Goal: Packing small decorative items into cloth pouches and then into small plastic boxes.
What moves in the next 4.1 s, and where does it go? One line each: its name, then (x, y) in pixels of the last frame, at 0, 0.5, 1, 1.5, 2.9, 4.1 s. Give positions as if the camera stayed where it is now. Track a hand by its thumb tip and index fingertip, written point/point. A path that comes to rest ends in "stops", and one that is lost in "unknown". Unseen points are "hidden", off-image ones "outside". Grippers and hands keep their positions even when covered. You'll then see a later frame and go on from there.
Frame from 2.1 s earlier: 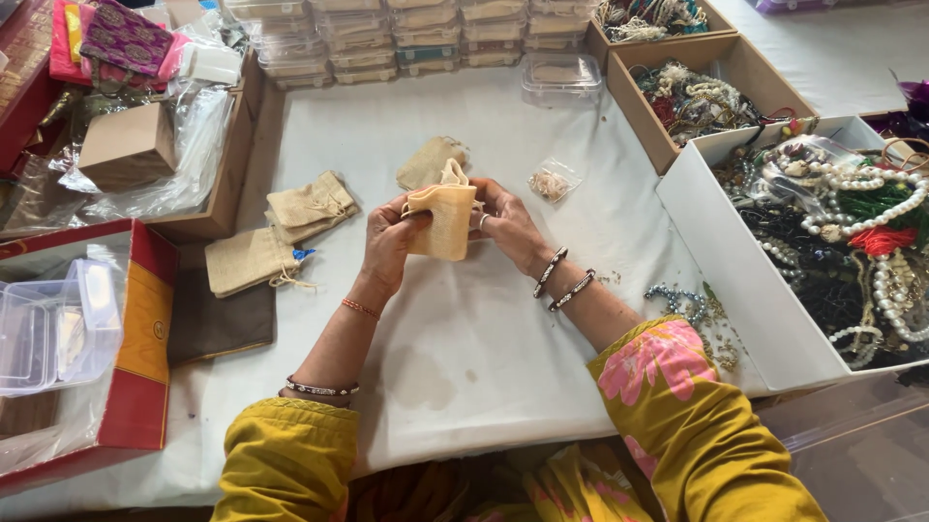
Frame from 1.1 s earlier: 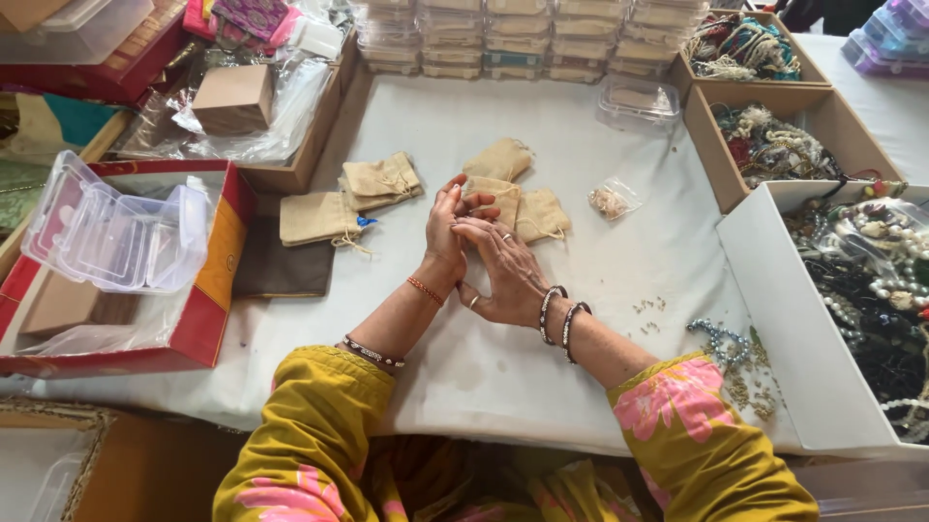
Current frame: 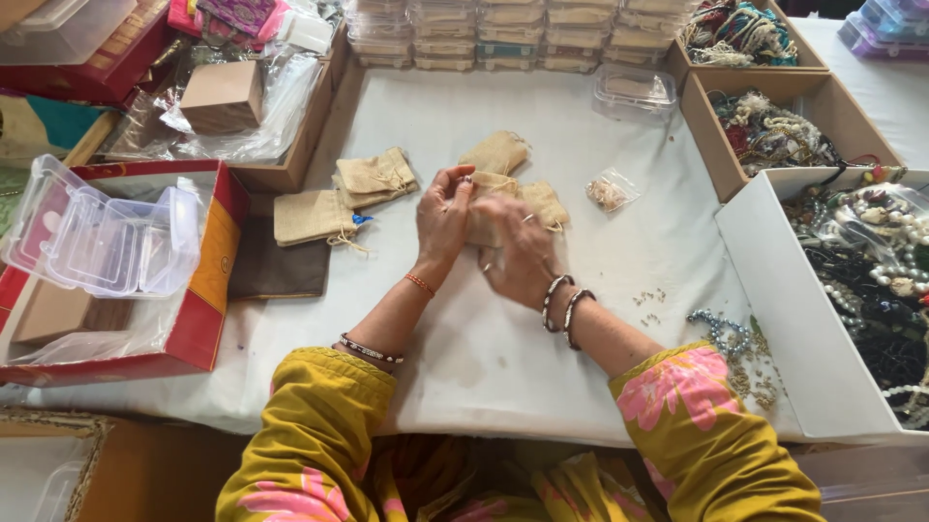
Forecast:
beige drawstring cloth pouch: (489, 203) (484, 212) (501, 204) (501, 196) (506, 215) (501, 217)
left hand: (468, 180)/(471, 168) (475, 197)/(446, 165) (491, 193)/(490, 172) (493, 197)/(499, 189) (501, 204)/(506, 194) (486, 195)/(490, 191)
right hand: (485, 254)/(474, 205) (513, 218)/(523, 175) (512, 208)/(514, 191) (521, 194)/(519, 184) (502, 236)/(506, 217) (493, 232)/(500, 203)

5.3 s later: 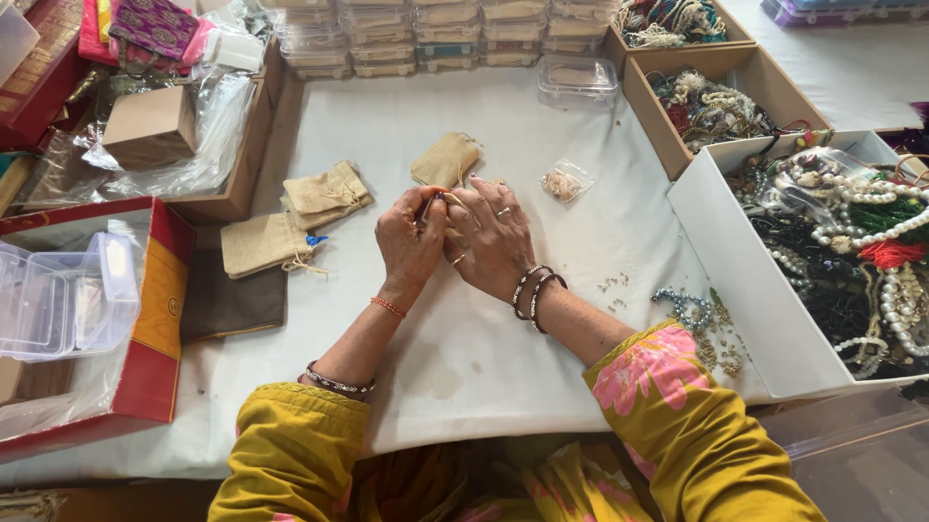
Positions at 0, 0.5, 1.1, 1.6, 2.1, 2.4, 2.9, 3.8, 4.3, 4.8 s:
beige drawstring cloth pouch: (451, 215) (453, 214) (467, 202) (455, 205) (452, 207) (462, 198) (455, 203) (468, 201) (452, 215) (455, 216)
left hand: (436, 199)/(441, 192) (436, 197)/(439, 190) (464, 207)/(469, 204) (455, 202)/(459, 194) (450, 194)/(450, 185) (466, 209)/(468, 205) (446, 193)/(452, 198) (466, 205)/(468, 200) (441, 201)/(424, 180) (470, 215)/(466, 211)
right hand: (447, 239)/(448, 199) (450, 233)/(444, 202) (485, 194)/(489, 171) (475, 197)/(478, 194) (466, 208)/(470, 202) (484, 192)/(481, 190) (470, 205)/(475, 196) (484, 190)/(475, 184) (471, 202)/(474, 192) (443, 265)/(444, 242)

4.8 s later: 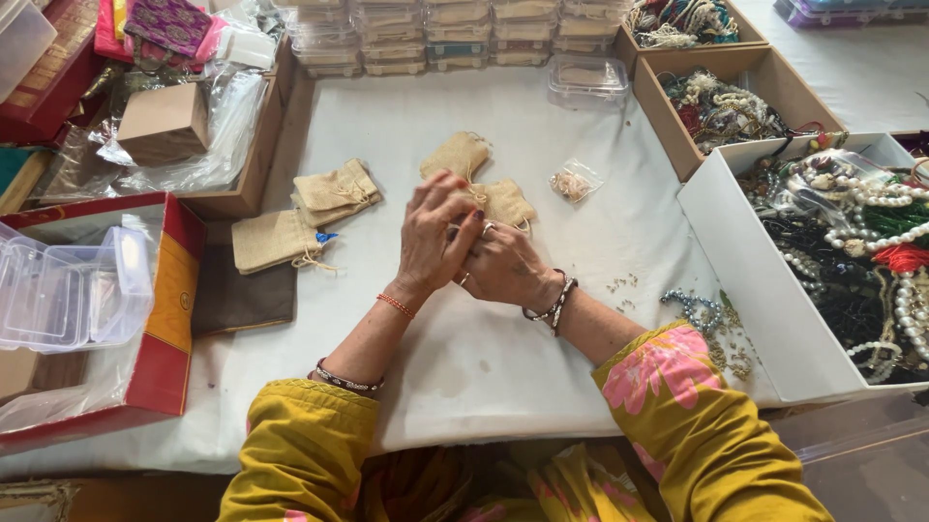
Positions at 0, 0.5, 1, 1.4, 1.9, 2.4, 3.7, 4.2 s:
beige drawstring cloth pouch: (462, 215) (457, 208) (456, 215) (467, 217) (462, 217) (447, 224) stops
small clear hinged plastic box: (90, 290) (90, 290) (90, 290) (90, 290) (90, 290) (90, 290) (90, 290) (58, 259)
left hand: (477, 213)/(473, 209) (481, 229)/(480, 232) (476, 219)/(482, 210) (462, 220)/(459, 202) (451, 212)/(431, 166) (444, 207)/(425, 176) (143, 308)/(74, 279) (72, 305)/(47, 315)
right hand: (449, 263)/(450, 240) (450, 272)/(448, 266) (451, 259)/(455, 246) (497, 215)/(502, 197) (497, 218)/(507, 174) (502, 211)/(515, 176) (484, 225)/(485, 191) (482, 228)/(484, 194)

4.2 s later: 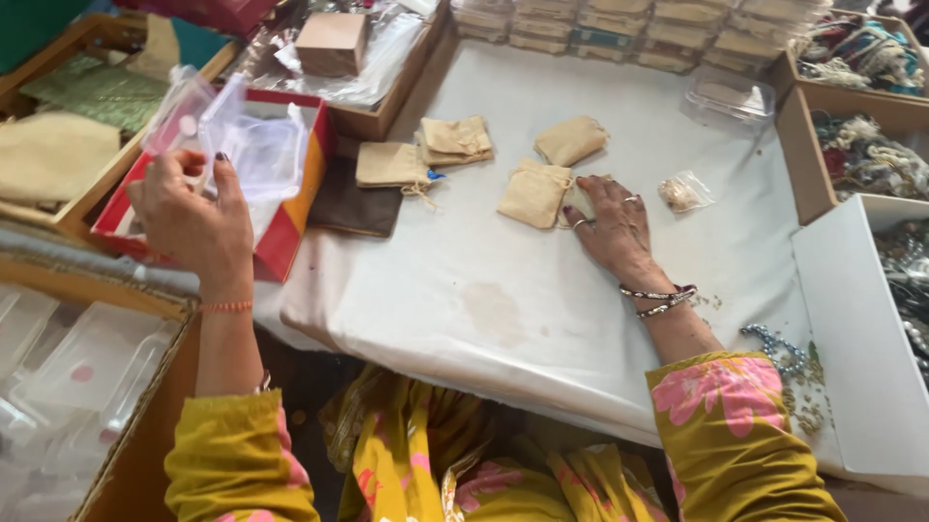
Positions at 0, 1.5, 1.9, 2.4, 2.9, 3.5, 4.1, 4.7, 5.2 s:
beige drawstring cloth pouch: (534, 194) hidden (537, 197) (534, 201) (556, 191) (563, 177) (574, 185) (594, 174) (563, 211)
small clear hinged plastic box: (225, 133) (574, 191) (631, 162) (617, 172) (577, 175) (550, 156) (532, 156) (573, 189) (582, 200)
left hand: (223, 174)/(206, 176) (544, 166)/(551, 158) (533, 181)/(518, 145) (537, 180)/(534, 174) (550, 167)/(550, 161) (550, 164)/(545, 154) (527, 175)/(511, 146) (537, 186)/(555, 151) (546, 174)/(566, 157)
right hand: (570, 211)/(582, 180) (605, 184)/(612, 167) (655, 181)/(668, 160) (646, 183)/(664, 163) (606, 182)/(625, 166) (571, 193)/(600, 159) (598, 183)/(600, 168) (632, 167)/(645, 153) (582, 203)/(581, 190)

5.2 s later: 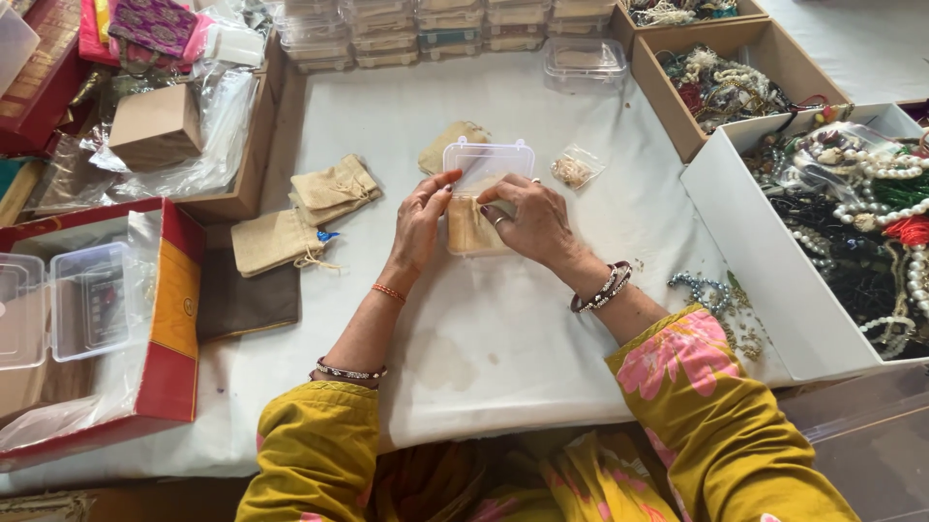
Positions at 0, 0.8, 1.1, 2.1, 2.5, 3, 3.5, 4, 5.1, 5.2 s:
beige drawstring cloth pouch: (472, 225) (467, 218) (462, 216) (460, 216) (458, 219) (464, 213) (447, 216) (459, 192) (459, 202) (459, 202)
small clear hinged plastic box: (486, 207) (465, 196) (458, 193) (459, 191) (460, 193) (466, 196) (453, 211) (462, 187) (462, 198) (461, 198)
left hand: (443, 193)/(457, 170) (439, 207)/(437, 165) (438, 197)/(427, 159) (443, 198)/(427, 168) (447, 206)/(431, 174) (436, 194)/(426, 165) (397, 170)/(418, 161) (429, 178)/(437, 167) (442, 184)/(454, 168) (442, 184)/(455, 166)
right hand: (487, 211)/(482, 199) (485, 211)/(483, 190) (486, 210)/(479, 180) (468, 218)/(468, 197) (465, 219)/(470, 199) (496, 186)/(526, 133) (454, 253)/(456, 198) (476, 201)/(487, 171) (474, 203)/(474, 176) (473, 202)/(473, 175)

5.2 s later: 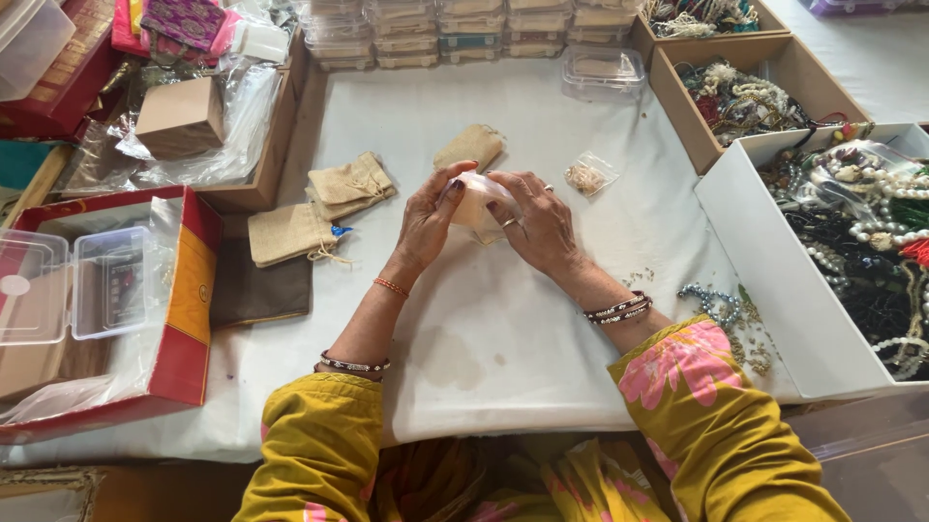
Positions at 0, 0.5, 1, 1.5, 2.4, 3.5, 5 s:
beige drawstring cloth pouch: (476, 202) (478, 201) (480, 202) (478, 207) (544, 123) (541, 140) (541, 140)
small clear hinged plastic box: (479, 197) (481, 197) (483, 199) (481, 204) (543, 121) (541, 140) (541, 140)
beige drawstring cloth pouch: (348, 181) (348, 181) (348, 181) (348, 181) (348, 181) (353, 179) (472, 192)
left hand: (460, 183)/(475, 166) (456, 180)/(472, 170) (454, 177)/(470, 169) (447, 172)/(461, 170) (416, 177)/(401, 148) (380, 188)/(371, 184) (33, 277)/outside
right hand: (491, 202)/(492, 175) (488, 207)/(496, 171) (490, 209)/(501, 170) (484, 219)/(494, 176) (559, 168)/(567, 129) (527, 191)/(526, 173) (489, 200)/(490, 201)

